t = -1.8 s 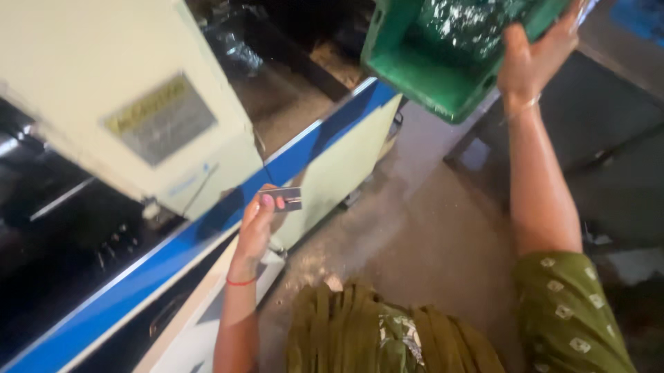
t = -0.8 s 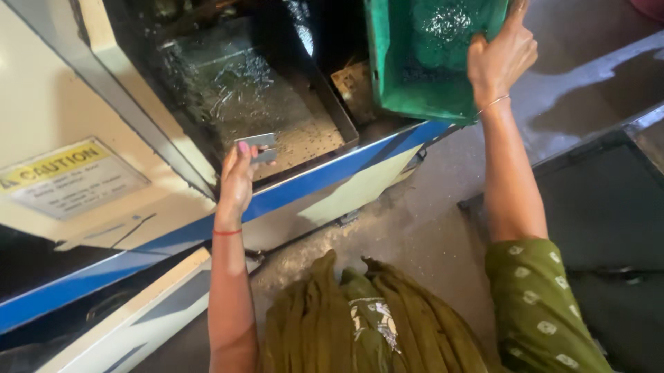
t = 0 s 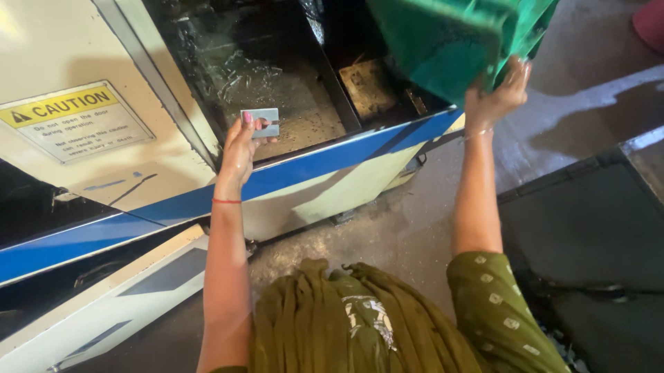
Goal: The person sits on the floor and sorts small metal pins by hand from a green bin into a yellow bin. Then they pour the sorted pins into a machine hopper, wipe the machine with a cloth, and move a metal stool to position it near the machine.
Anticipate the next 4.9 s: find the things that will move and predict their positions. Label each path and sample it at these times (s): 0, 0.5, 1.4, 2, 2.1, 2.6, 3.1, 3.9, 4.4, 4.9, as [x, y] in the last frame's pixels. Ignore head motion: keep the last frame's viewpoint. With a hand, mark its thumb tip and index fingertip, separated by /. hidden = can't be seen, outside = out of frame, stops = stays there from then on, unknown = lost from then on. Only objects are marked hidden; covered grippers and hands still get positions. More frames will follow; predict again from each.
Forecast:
green plastic bin: [462, 44] [408, 91] [388, 96] [411, 75] [422, 78] [412, 86] [497, 147] [358, 281] [297, 245] [297, 245]
slotted metal gauge plate: [260, 122] [257, 123] [302, 99] [317, 97] [322, 98] [307, 119] [246, 168] [192, 257] [185, 276] [198, 250]
left hand: [246, 115]/[261, 122] [241, 114]/[254, 129] [289, 95]/[306, 107] [305, 103]/[322, 108] [311, 105]/[325, 110] [290, 126]/[310, 110] [219, 163]/[243, 178] [165, 256]/[184, 267] [157, 272]/[179, 281] [169, 246]/[190, 256]
right hand: [489, 68]/[510, 56] [439, 109]/[444, 103] [441, 135]/[440, 122] [459, 129]/[449, 118] [468, 132]/[455, 123] [456, 123]/[445, 114] [566, 199]/[562, 189] [365, 278]/[360, 260] [396, 283]/[393, 269] outside

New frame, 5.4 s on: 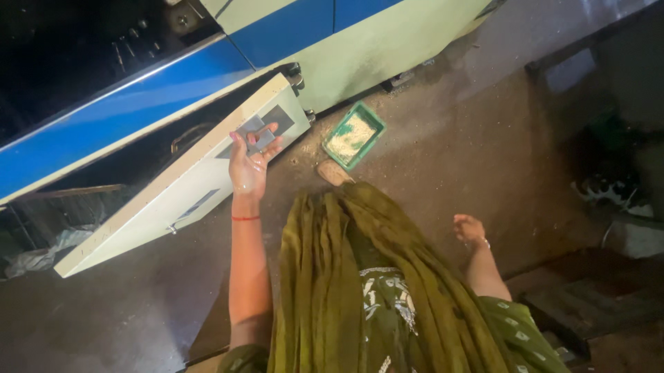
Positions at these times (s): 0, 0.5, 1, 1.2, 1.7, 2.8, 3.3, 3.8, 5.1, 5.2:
slotted metal gauge plate: [256, 136] [245, 158] [262, 163] [261, 158] [282, 136] [325, 27] [297, 192] [271, 308] outside outside
left hand: [231, 133]/[251, 142] [221, 160]/[239, 165] [241, 167]/[258, 169] [240, 164]/[257, 165] [261, 139]/[277, 143] [305, 24]/[321, 23] [278, 206]/[284, 183] [265, 331]/[264, 301] outside outside
right hand: [454, 215]/[449, 210] [458, 145]/[458, 142] [543, 121]/[545, 115] [540, 132]/[542, 126] [557, 114]/[558, 108] [513, 118]/[513, 111] [466, 12]/[461, 6] [325, 101]/[314, 93] outside outside

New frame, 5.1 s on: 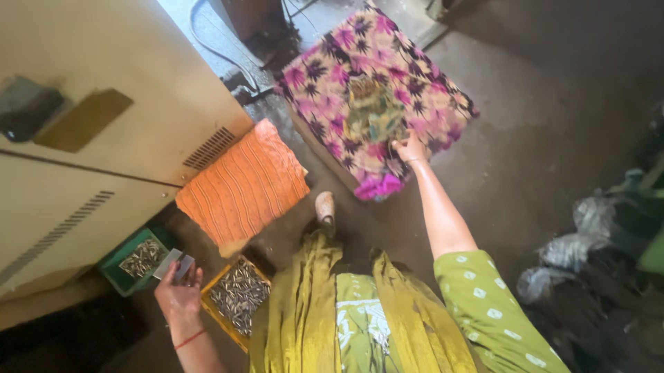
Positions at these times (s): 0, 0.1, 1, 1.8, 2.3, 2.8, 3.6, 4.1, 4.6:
slotted metal gauge plate: [173, 266] [168, 257] [250, 68] outside hidden hidden outside outside outside
beige rag with teal spots: [376, 117] [372, 109] outside outside outside outside outside outside outside
left hand: [171, 263]/[174, 259] [162, 254]/[167, 250] [242, 73]/[248, 64] outside outside outside outside outside outside
right hand: [384, 135]/[404, 124] [382, 122]/[410, 108] [483, 105]/[461, 93] outside outside outside outside outside outside

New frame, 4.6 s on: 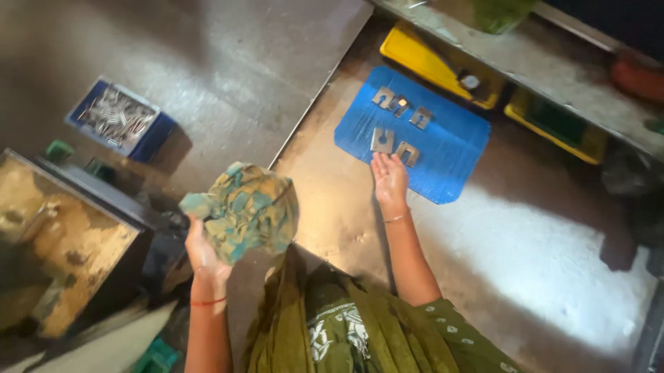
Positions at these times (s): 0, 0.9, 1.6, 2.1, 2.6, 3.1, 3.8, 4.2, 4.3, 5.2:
beige rag with teal spots: [245, 209] outside outside outside outside outside outside outside outside outside
left hand: [189, 208]/[219, 193] outside outside outside outside outside outside outside outside outside
right hand: [390, 159]/[394, 151] [165, 364]/[140, 367] outside outside outside outside outside outside outside outside

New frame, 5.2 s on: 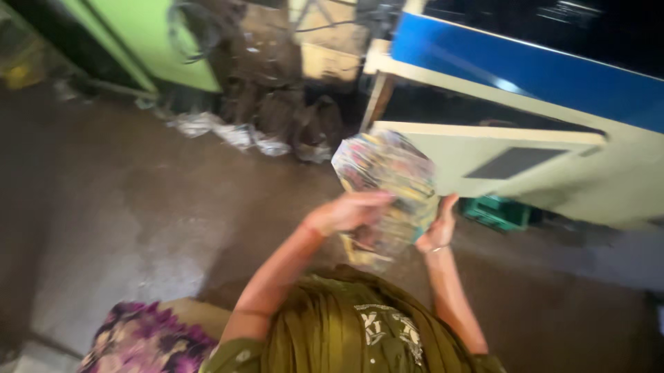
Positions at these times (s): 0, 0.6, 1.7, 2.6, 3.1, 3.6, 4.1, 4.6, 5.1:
beige rag with teal spots: [423, 220] hidden hidden outside outside outside outside outside outside
dark multicoloured patterned rag: [382, 192] [583, 242] outside outside outside outside outside outside outside
left hand: [384, 210]/[406, 206] [498, 256]/[520, 252] [630, 249]/[636, 264] outside outside outside outside outside outside
right hand: [451, 196]/[423, 182] [534, 249]/[536, 231] [649, 288]/[654, 279] outside/[663, 287] outside outside outside outside outside

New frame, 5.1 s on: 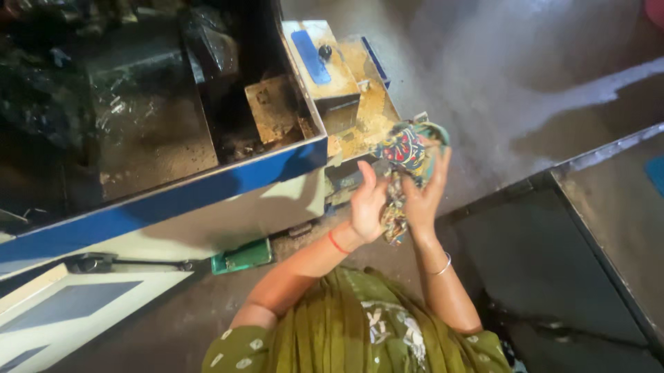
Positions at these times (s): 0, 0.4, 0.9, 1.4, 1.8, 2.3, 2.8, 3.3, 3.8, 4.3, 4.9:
beige rag with teal spots: [431, 145] [481, 114] [394, 180] hidden hidden hidden hidden [361, 190] [396, 185] [362, 161] hidden
dark multicoloured patterned rag: [405, 166] [457, 151] [390, 164] [388, 158] [397, 143] [455, 236] [464, 246] [360, 132] [414, 116] [428, 168] [394, 174]
left hand: [359, 160]/[418, 159] [416, 205]/[434, 177] [440, 164]/[443, 151] [386, 149]/[412, 149] [396, 146]/[405, 134] [458, 224]/[464, 221] [468, 253]/[484, 238] [369, 143]/[381, 136] [359, 175]/[366, 144] [359, 174]/[385, 172] [398, 194]/[407, 176]
right hand: [405, 173]/[429, 139] [447, 147]/[457, 121] [380, 181]/[385, 173] [422, 146]/[427, 131] [392, 127]/[403, 116] [375, 153]/[379, 148] [369, 158]/[369, 155] [432, 143]/[428, 133] [442, 162]/[434, 156] [481, 153]/[468, 146] [419, 152]/[425, 148]

